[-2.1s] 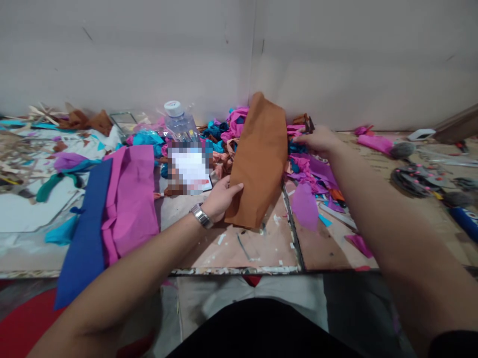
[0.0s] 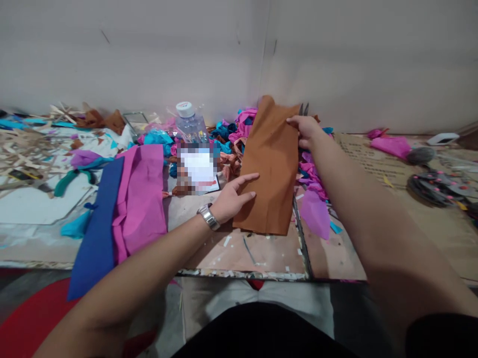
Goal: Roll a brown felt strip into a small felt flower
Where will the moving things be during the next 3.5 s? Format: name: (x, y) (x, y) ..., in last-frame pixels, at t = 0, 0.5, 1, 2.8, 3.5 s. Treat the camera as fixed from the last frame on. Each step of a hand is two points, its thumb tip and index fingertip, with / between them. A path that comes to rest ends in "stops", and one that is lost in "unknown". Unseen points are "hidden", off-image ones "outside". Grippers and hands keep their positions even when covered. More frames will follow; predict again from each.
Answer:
brown felt strip: (270, 167) (271, 139) (258, 157) (282, 135) (256, 135)
small dark thread snips: hidden hidden (306, 135) (286, 61) (262, 115)
left hand: (256, 194)/(260, 175) (249, 188)/(250, 163) (259, 200)/(259, 176) (255, 205)/(266, 189) (260, 196)/(260, 185)

